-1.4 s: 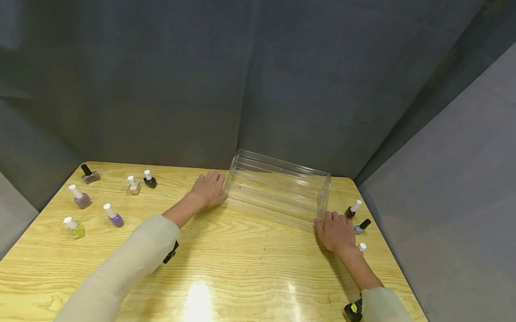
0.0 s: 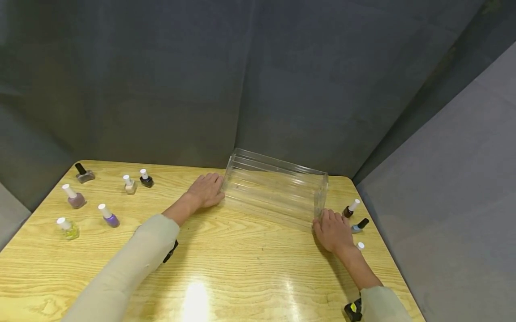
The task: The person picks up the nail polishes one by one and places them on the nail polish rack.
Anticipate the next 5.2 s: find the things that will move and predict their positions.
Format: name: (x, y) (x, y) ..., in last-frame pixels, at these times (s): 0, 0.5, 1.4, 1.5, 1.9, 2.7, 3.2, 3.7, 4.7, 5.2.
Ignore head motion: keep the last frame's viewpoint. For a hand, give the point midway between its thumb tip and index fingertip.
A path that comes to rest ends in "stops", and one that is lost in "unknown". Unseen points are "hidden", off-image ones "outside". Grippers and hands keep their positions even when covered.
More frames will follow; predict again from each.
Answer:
clear acrylic nail polish rack: (274, 188) (271, 187) (267, 189) (267, 189) (261, 189) (239, 184) (230, 183) (225, 183) stops
left hand: (231, 187) (226, 189) (221, 194) (220, 195) (214, 196) (194, 198) (185, 197) (178, 197) (179, 198) (159, 194)
right hand: (325, 218) (323, 218) (321, 221) (322, 221) (317, 220) (296, 208) (287, 205) (281, 204) stops

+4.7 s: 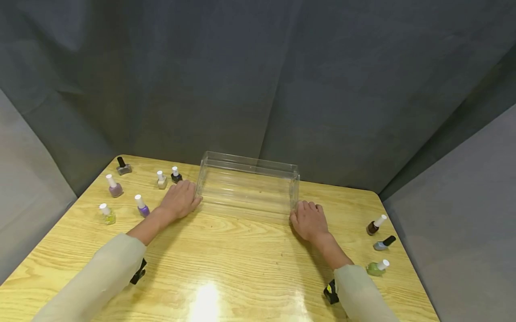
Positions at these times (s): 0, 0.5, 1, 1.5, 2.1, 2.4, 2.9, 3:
purple nail polish with white cap: (142, 207) (142, 207) (142, 207) (142, 204) (143, 204) (145, 203) (163, 182) (167, 177)
left hand: (205, 196) (188, 190) (154, 191) (155, 200) (156, 204) (157, 202) (174, 181) (178, 176)

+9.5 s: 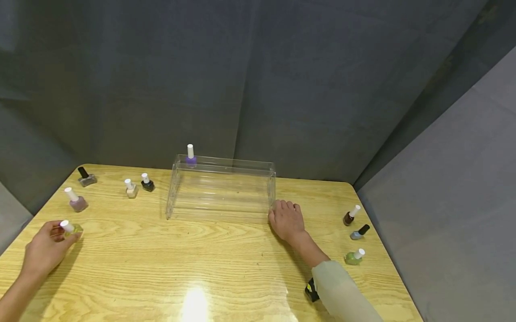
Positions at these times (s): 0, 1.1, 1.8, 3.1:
yellow-green nail polish with white cap: (72, 229) (98, 213) (132, 189) (213, 156)
left hand: (83, 225) (106, 210) (141, 186) (220, 153)

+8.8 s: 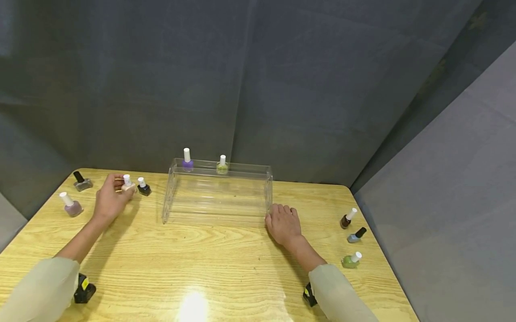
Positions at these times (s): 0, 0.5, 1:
beige nail polish with white cap: (128, 184) (150, 168) (196, 164)
left hand: (141, 182) (162, 167) (206, 163)

